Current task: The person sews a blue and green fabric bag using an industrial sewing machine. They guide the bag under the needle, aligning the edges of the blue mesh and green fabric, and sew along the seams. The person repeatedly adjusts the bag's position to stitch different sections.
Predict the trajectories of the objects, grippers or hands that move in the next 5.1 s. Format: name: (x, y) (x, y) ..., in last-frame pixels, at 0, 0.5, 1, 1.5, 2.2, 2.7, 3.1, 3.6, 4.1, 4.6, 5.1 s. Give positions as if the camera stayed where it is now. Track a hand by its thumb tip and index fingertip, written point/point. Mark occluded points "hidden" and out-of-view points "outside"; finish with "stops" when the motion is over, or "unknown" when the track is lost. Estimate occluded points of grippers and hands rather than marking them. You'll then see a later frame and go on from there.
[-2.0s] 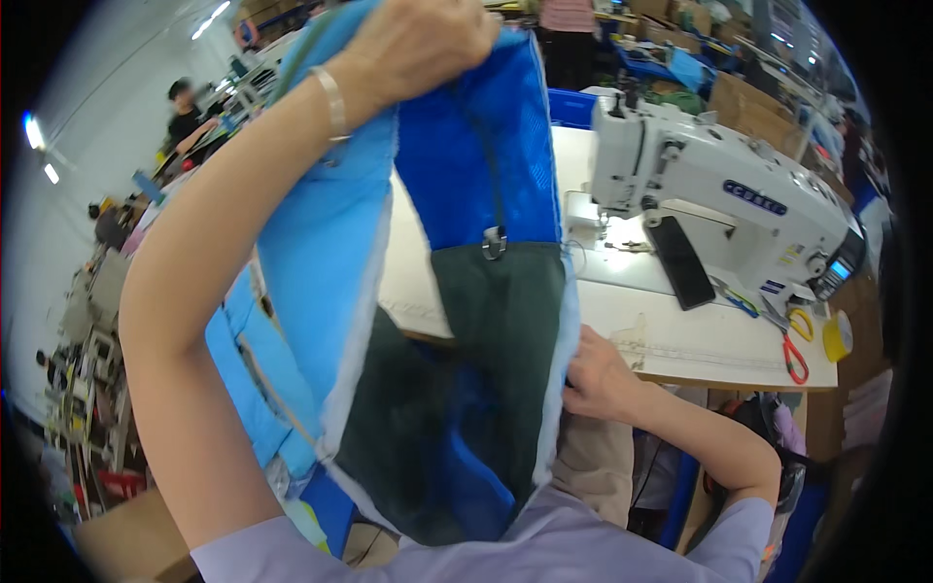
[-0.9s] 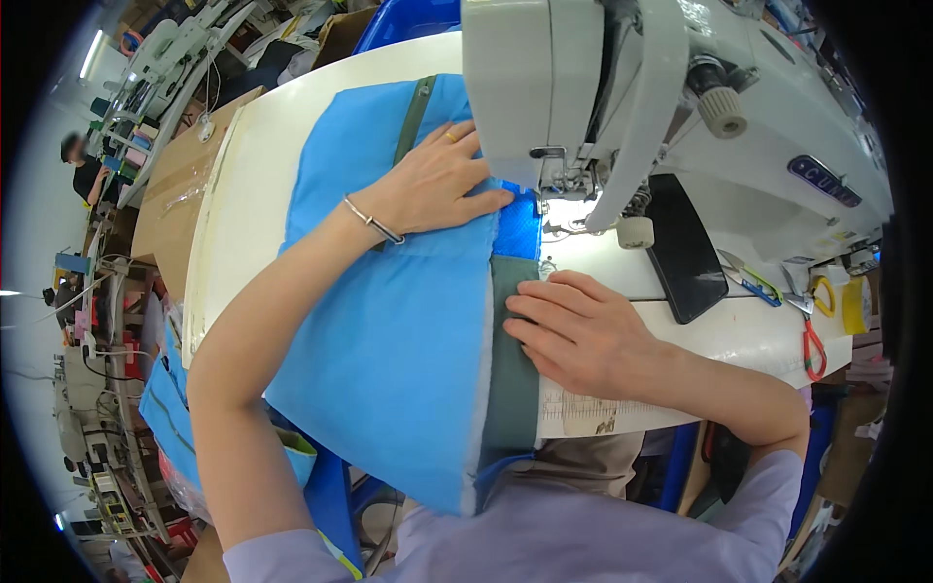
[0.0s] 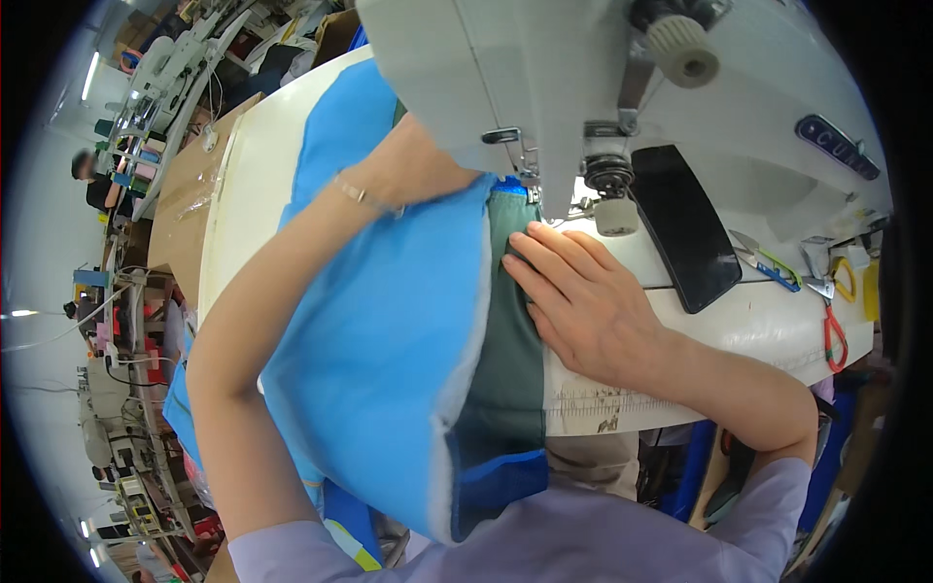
blue and green fabric bag: (408, 299) (409, 313) (369, 349) (378, 361) (350, 366) (389, 341) (387, 327) (382, 314) (381, 310) (387, 308) (392, 314)
left hand: (487, 168)/(498, 142) (489, 246)/(504, 183) (297, 282)/(332, 242) (425, 360)/(459, 341) (176, 274)/(174, 254) (476, 262)/(472, 253) (475, 242)/(483, 221) (480, 274)/(494, 274) (499, 318)/(506, 288) (504, 312)/(507, 287) (425, 240)/(428, 227)
right hand: (539, 307)/(518, 261) (532, 333)/(515, 284) (539, 307)/(515, 275) (522, 489)/(495, 471) (528, 262)/(538, 294) (510, 298)/(505, 318) (519, 309)/(500, 287) (518, 323)/(507, 315) (518, 317)/(522, 301) (529, 309)/(522, 283) (515, 366)/(502, 332)

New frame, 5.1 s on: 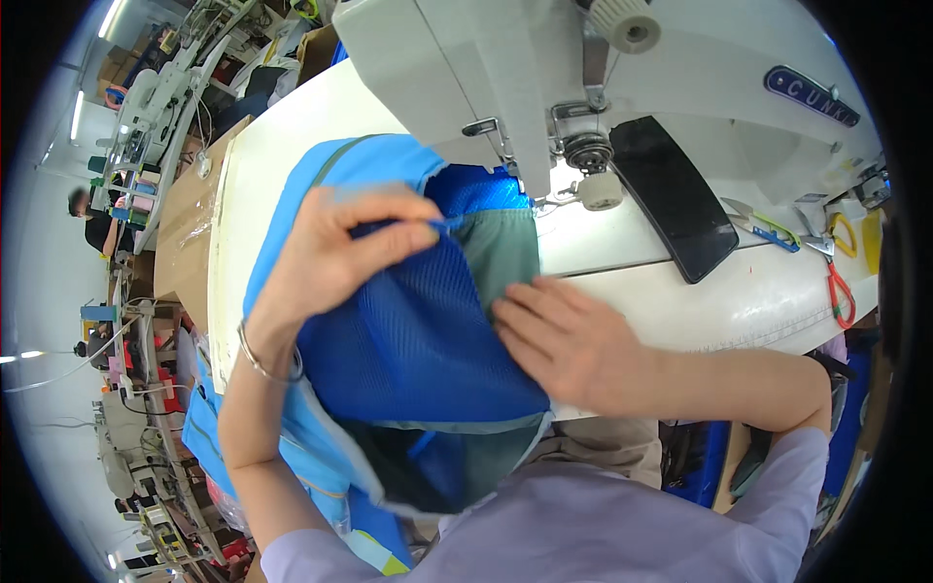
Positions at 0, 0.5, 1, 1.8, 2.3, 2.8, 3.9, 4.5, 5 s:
blue and green fabric bag: (401, 313) (400, 311) (400, 317) (394, 320) (391, 320) (389, 309) (397, 313) (392, 339) (384, 347)
left hand: (426, 239)/(428, 227) (496, 215)/(495, 201) (506, 213)/(490, 203) (481, 244)/(511, 213) (487, 242)/(516, 212) (498, 231)/(515, 207) (493, 205)/(510, 181) (365, 377)/(366, 326) (374, 254)/(365, 198)
right hand: (525, 355)/(509, 322) (531, 383)/(522, 350) (528, 384)/(521, 351) (543, 414)/(524, 366) (557, 332)/(532, 307) (557, 316)/(536, 294) (560, 294)/(545, 274) (568, 373)/(541, 351) (459, 515)/(442, 510)

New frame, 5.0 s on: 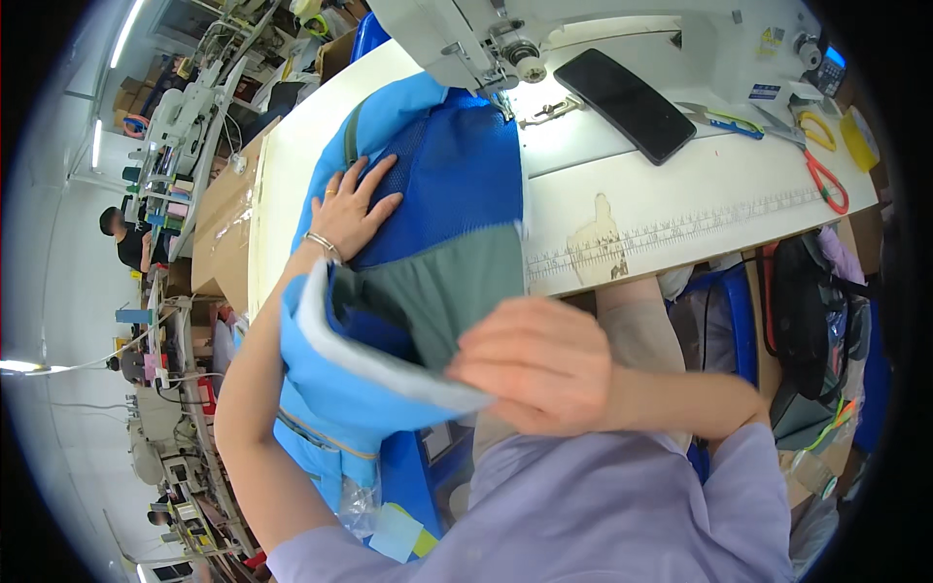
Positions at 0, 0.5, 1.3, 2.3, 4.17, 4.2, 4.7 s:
blue and green fabric bag: (408, 255) (418, 253) (429, 240) (414, 242) (427, 221) (427, 219) (421, 225)
left hand: (399, 201)/(389, 159) (467, 192)/(476, 156) (468, 202)/(462, 200) (499, 186)/(521, 184) (494, 191)/(518, 153) (491, 198)/(513, 155) (448, 201)/(489, 165)
right hand: (477, 394)/(457, 373) (493, 412)/(478, 390) (524, 290)/(512, 249) (542, 311)/(536, 280) (564, 221)/(546, 197) (564, 220)/(546, 197) (549, 263)/(536, 246)

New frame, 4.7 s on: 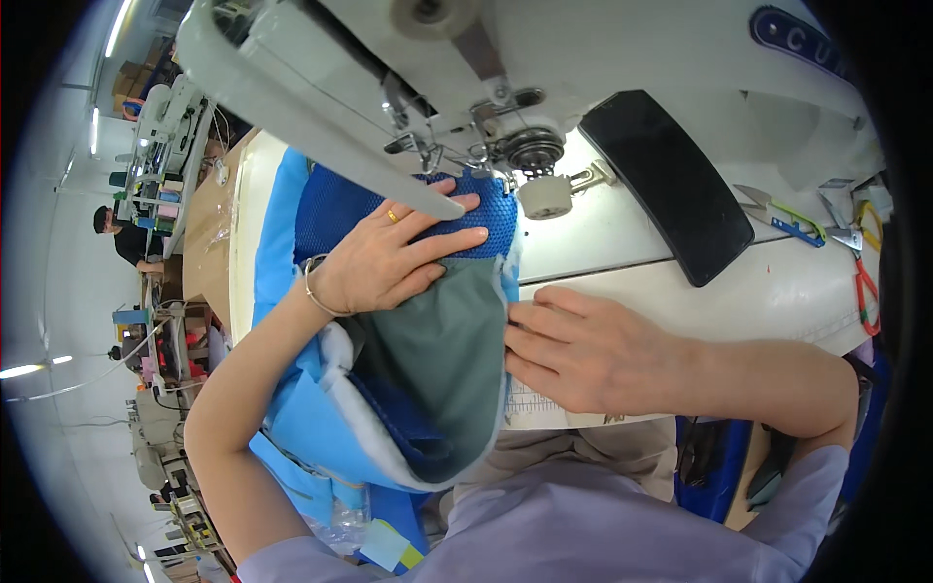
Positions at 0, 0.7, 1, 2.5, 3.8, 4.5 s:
blue and green fabric bag: (394, 313) (398, 327) (394, 324) (374, 268) (372, 250) (373, 262)
left hand: (430, 271)/(480, 233) (473, 249)/(510, 243) (454, 300)/(502, 262) (485, 238)/(522, 201) (484, 243)/(520, 201) (464, 231)/(509, 196)
right hand: (539, 368)/(527, 349) (532, 371)/(524, 356) (531, 372)/(523, 356) (541, 364)/(532, 316) (552, 293)/(523, 252) (549, 293)/(521, 246)

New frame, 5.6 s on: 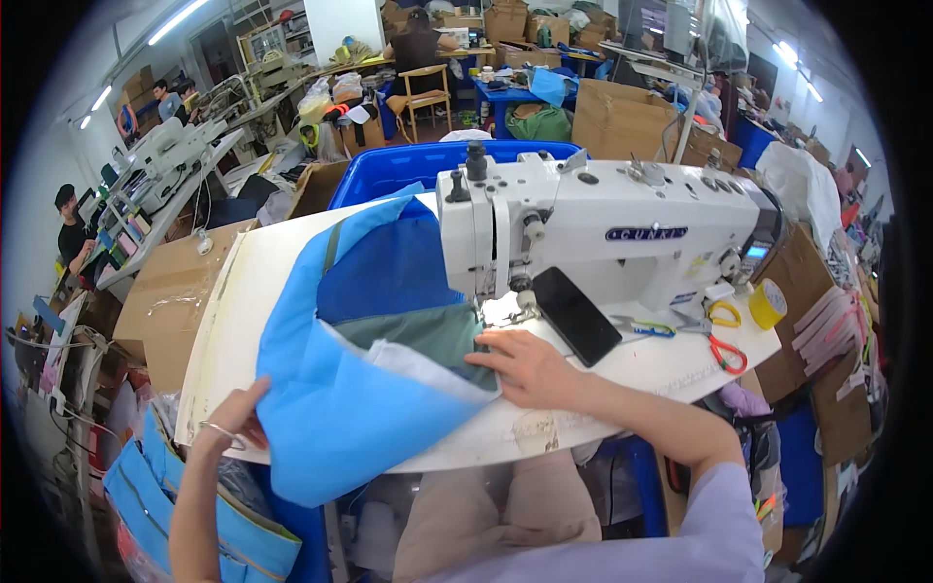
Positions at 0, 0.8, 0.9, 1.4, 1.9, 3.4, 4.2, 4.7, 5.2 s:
blue and green fabric bag: (372, 343) (374, 406) (378, 406) (375, 393) (389, 402) (391, 408) (382, 395) (385, 367) (385, 343)
left hand: (269, 379)/(271, 414) (195, 457)/(174, 419) (205, 442)/(192, 397) (419, 431)/(439, 382) (441, 413)/(485, 403) (461, 451)/(452, 443) (449, 438)/(484, 415) (446, 384)/(474, 374) (433, 303)/(450, 316)
right hand: (500, 377)/(470, 355) (446, 507)/(400, 488) (443, 507)/(400, 491) (473, 524)/(468, 488) (430, 518)/(460, 528) (450, 532)/(451, 527) (508, 488)/(489, 464) (510, 437)/(491, 420) (500, 372)/(483, 361)

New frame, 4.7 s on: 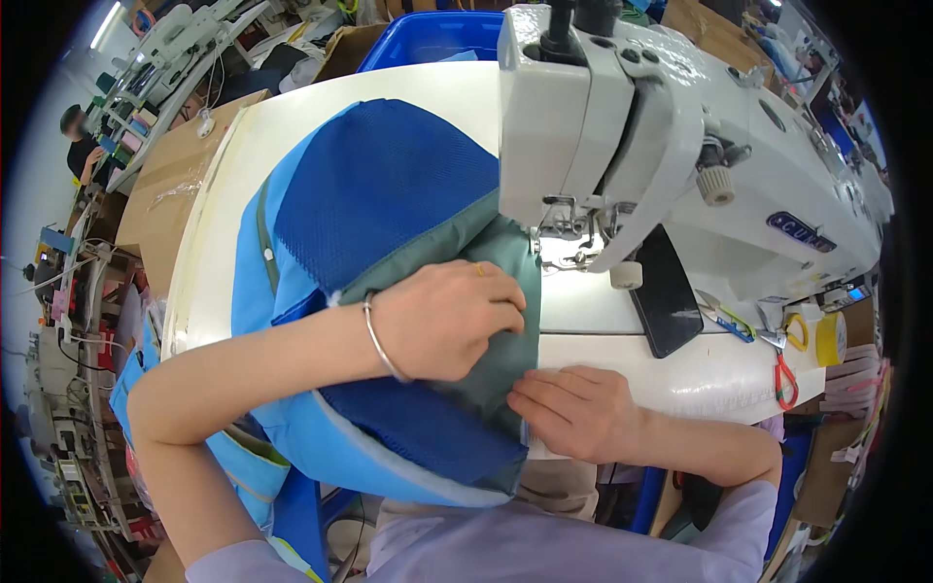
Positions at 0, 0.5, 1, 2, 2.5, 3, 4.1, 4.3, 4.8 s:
blue and green fabric bag: (391, 299) (396, 261) (378, 274) (270, 380) (366, 377) (363, 349) (373, 354) (372, 375) (403, 416)
left hand: (470, 334)/(509, 327) (470, 214)/(492, 234) (277, 135)/(304, 127) (100, 420)/(87, 397) (453, 369)/(470, 302) (367, 540)/(402, 525) (87, 301)/(72, 269) (449, 420)/(504, 350) (404, 366)/(470, 356)
right hand: (535, 418)/(518, 396) (543, 325)/(525, 309) (561, 313)/(523, 287) (417, 561)/(393, 538) (423, 530)/(406, 518) (374, 531)/(376, 515) (426, 531)/(421, 523) (414, 568)/(413, 560) outside

